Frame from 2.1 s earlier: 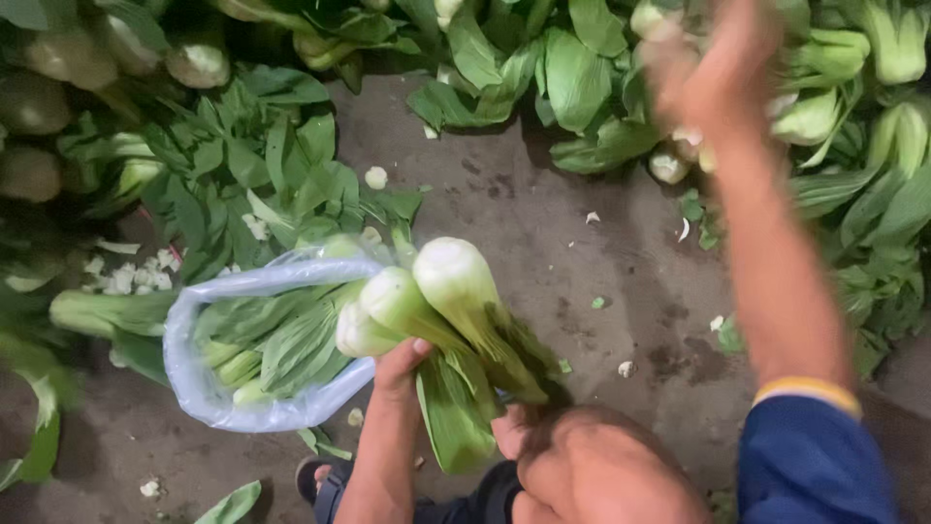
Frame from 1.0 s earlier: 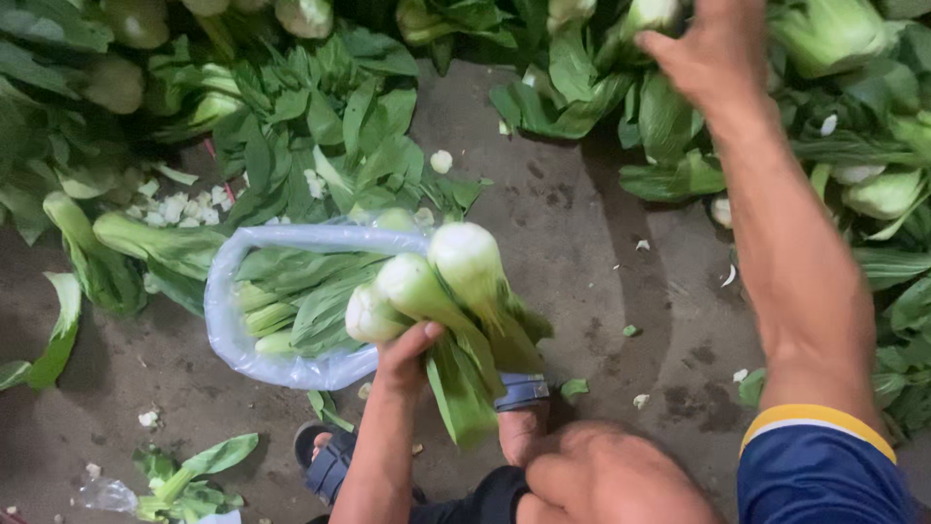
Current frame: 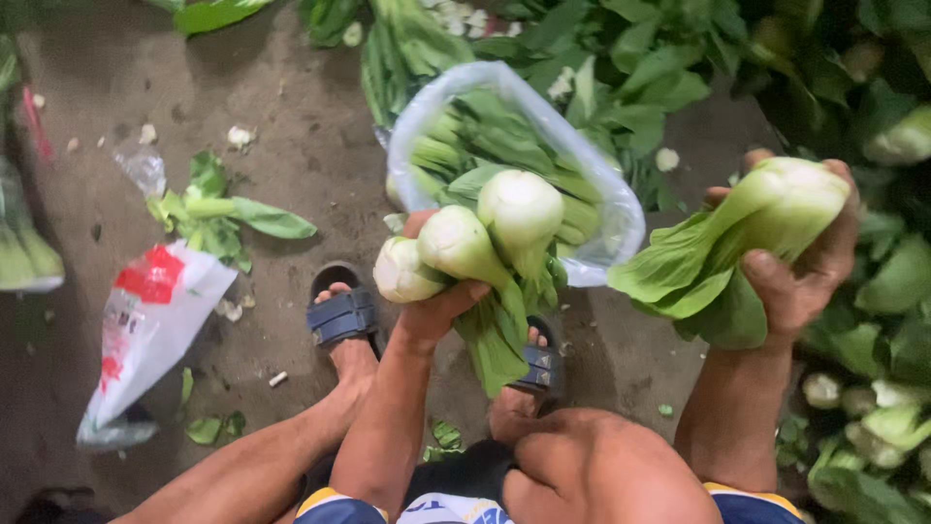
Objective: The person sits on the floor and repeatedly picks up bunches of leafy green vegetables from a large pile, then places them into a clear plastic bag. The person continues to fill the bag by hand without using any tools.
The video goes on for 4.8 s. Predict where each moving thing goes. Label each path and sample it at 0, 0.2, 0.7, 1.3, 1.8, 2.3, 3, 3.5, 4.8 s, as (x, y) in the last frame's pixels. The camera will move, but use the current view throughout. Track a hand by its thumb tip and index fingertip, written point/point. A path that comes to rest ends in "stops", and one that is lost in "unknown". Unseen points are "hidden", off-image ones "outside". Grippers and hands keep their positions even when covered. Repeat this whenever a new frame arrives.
clear plastic bag: (502, 163) (502, 163) (502, 163) (498, 150) (476, 140) (460, 126) (459, 144) (512, 208) (518, 237)
bunch of bok choy: (480, 265) (514, 249) (567, 210) (470, 152) (466, 168) (459, 177) (418, 155) (453, 204) hidden
bok choy head: (742, 240) (587, 211) (599, 180) hidden hidden hidden hidden hidden hidden
left hand: (496, 288)/(463, 223) (505, 274)/(475, 220) (526, 248)/(503, 170) (399, 95)/(402, 103) (425, 56)/(438, 49) (423, 51)/(426, 43) (359, 146)/(346, 119) (372, 230)/(369, 204) (676, 371)/(672, 287)
right hand: (718, 250)/(783, 167) (575, 226)/(624, 149) (537, 255)/(606, 156) (465, 212)/(493, 89) (446, 90)/(440, 68) (410, 114)/(408, 95) (404, 206)/(399, 156) (639, 168)/(641, 168) (819, 235)/(892, 221)

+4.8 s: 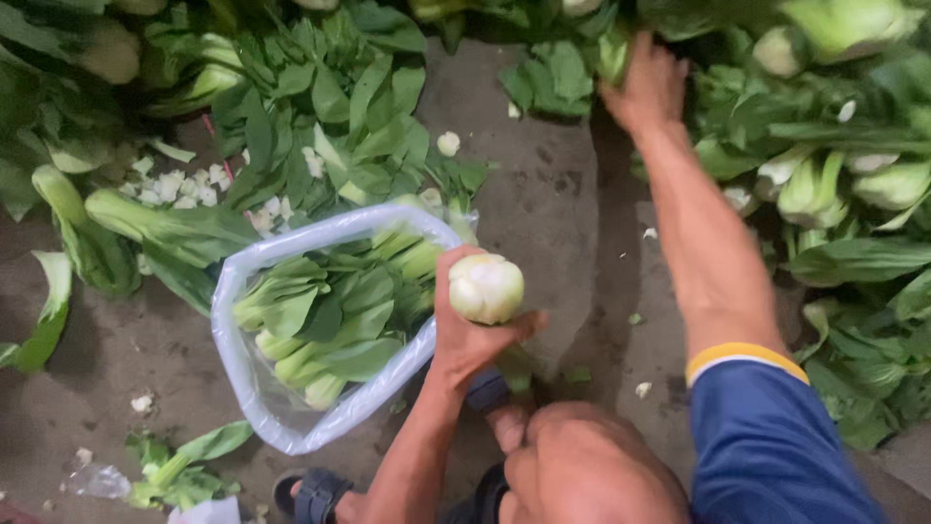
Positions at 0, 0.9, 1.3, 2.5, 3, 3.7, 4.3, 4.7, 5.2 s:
bunch of bok choy: (487, 298) (519, 297) (496, 312) (533, 362) (475, 348) (459, 339) (362, 310) (327, 297) (358, 305)
left hand: (533, 324)/(478, 261) (537, 310)/(487, 258) (500, 328)/(458, 267) (531, 366)/(479, 278) (470, 340)/(408, 270) (428, 396)/(393, 272) (325, 385)/(262, 263) (323, 335)/(255, 277) (313, 345)/(278, 288)
right hand: (605, 83)/(642, 28) (568, 289)/(554, 211) (644, 100)/(675, 55) (667, 341)/(700, 252) (838, 282)/(898, 264) (528, 333)/(559, 222) (394, 290)/(460, 188) (346, 299)/(380, 190) (428, 259)/(468, 188)

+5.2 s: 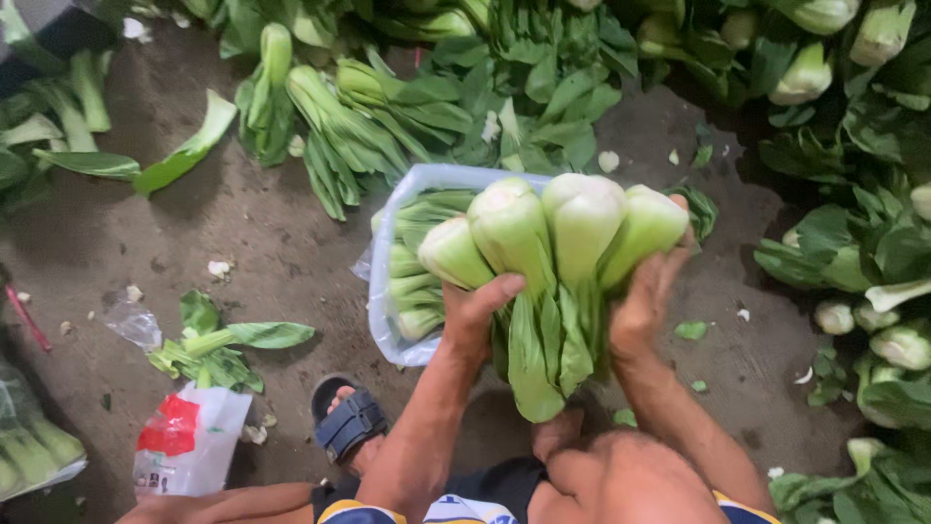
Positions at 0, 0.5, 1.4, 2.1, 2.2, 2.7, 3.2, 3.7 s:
clear plastic bag: (444, 262) (444, 262) (491, 278) (506, 252) (510, 246) (520, 243) (527, 254) (524, 268)
bunch of bok choy: (553, 269) (493, 269) (542, 273) (536, 286) (533, 288) (536, 299) (549, 292) (531, 282)
left hand: (517, 284)/(492, 225) (530, 314)/(479, 267) (530, 308)/(521, 211) (531, 242)/(542, 215) (537, 238)/(548, 208) (543, 238)/(544, 221) (605, 264)/(597, 227) (590, 326)/(592, 278)
right hand: (648, 255)/(674, 216) (523, 279)/(582, 198) (612, 231)/(615, 224) (591, 195)/(592, 190) (592, 192)/(593, 186) (602, 200)/(611, 197) (618, 232)/(624, 225) (635, 313)/(620, 317)

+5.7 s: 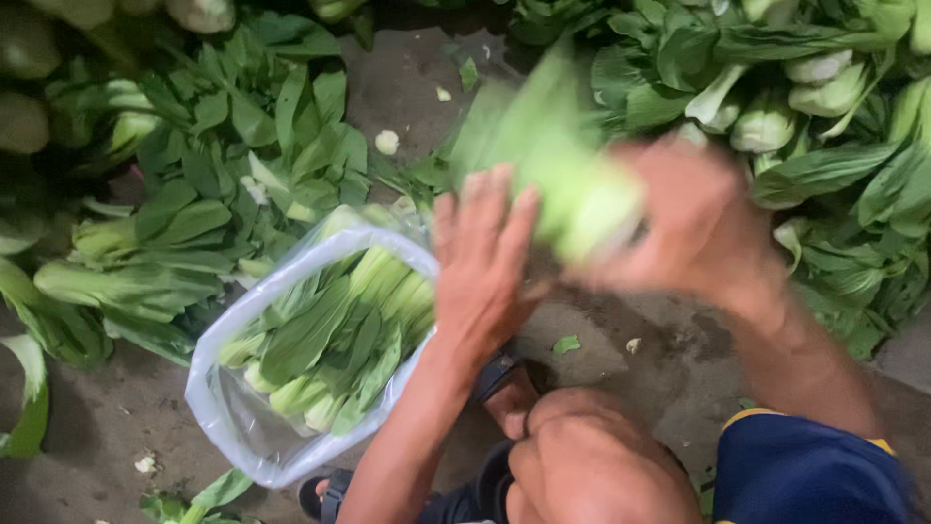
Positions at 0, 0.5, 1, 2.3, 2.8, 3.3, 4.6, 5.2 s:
bunch of bok choy: (560, 175) (503, 305) (565, 252) (477, 330) (466, 298) (520, 308) (419, 310) (324, 326)
left hand: (540, 281)/(518, 216) (542, 328)/(507, 263) (559, 276)/(535, 204) (498, 353)/(477, 285) (497, 313)/(475, 264) (513, 329)/(507, 279) (423, 330)/(405, 292) (343, 355)/(325, 317)

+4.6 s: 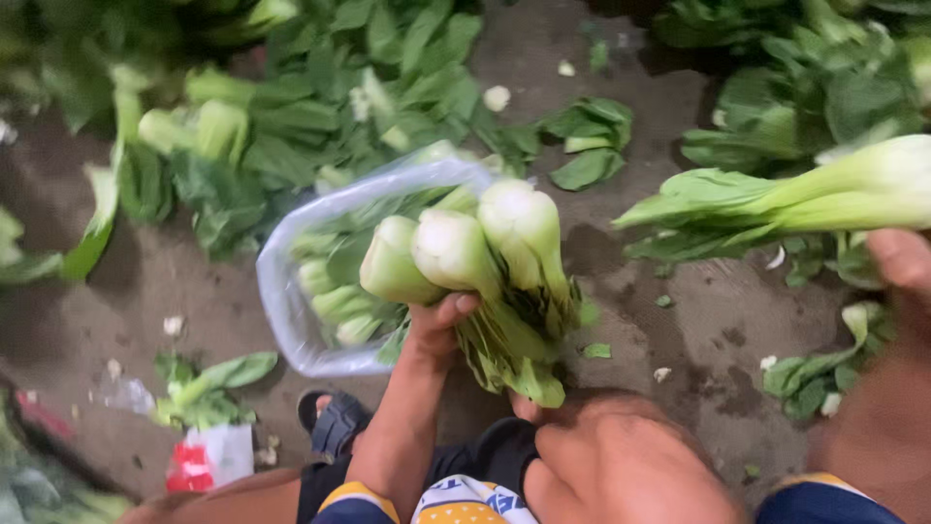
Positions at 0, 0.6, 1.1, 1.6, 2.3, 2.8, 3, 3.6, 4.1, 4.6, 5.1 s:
clear plastic bag: (356, 269) (356, 269) (356, 269) (349, 215) (309, 213) (309, 218) (309, 220) (298, 229) (281, 241) (336, 218) (316, 231)
bunch of bok choy: (477, 279) (402, 259) (374, 191) (324, 245) (353, 242) (336, 257) (354, 253) (394, 238) (368, 256) (346, 262) (295, 262)
left hand: (476, 299)/(468, 258) (399, 296)/(389, 255) (318, 283)/(247, 258) (260, 238)/(266, 236) (206, 177)/(210, 175) unknown

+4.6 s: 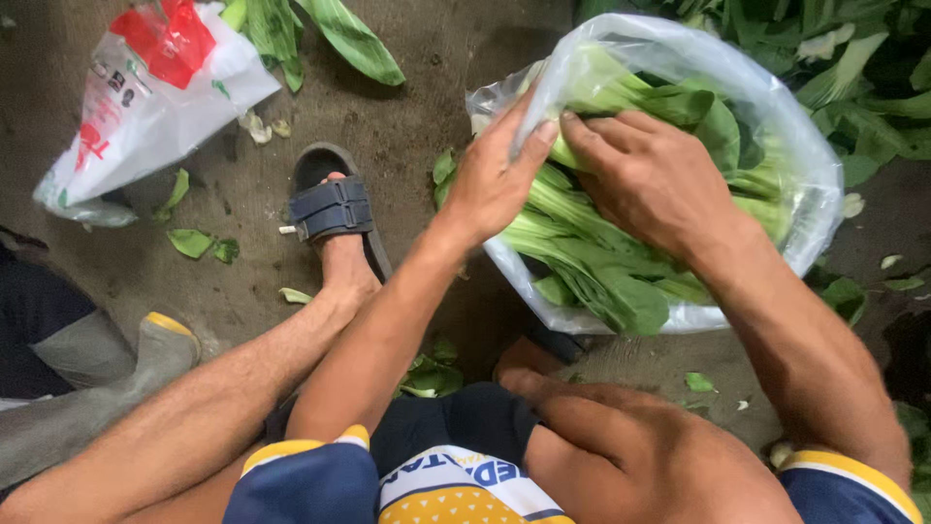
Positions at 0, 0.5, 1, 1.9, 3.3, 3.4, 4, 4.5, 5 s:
clear plastic bag: (658, 175) (658, 185) (673, 217) stops
bunch of bok choy: (604, 211) (618, 191) (598, 219) stops
left hand: (547, 129)/(533, 91) (494, 194)/(476, 153) (504, 198)/(474, 138) (600, 7)/outside outside outside outside outside outside
right hand: (585, 164)/(570, 118) (534, 218)/(557, 135) (743, 208)/(801, 169) outside outside outside outside outside outside

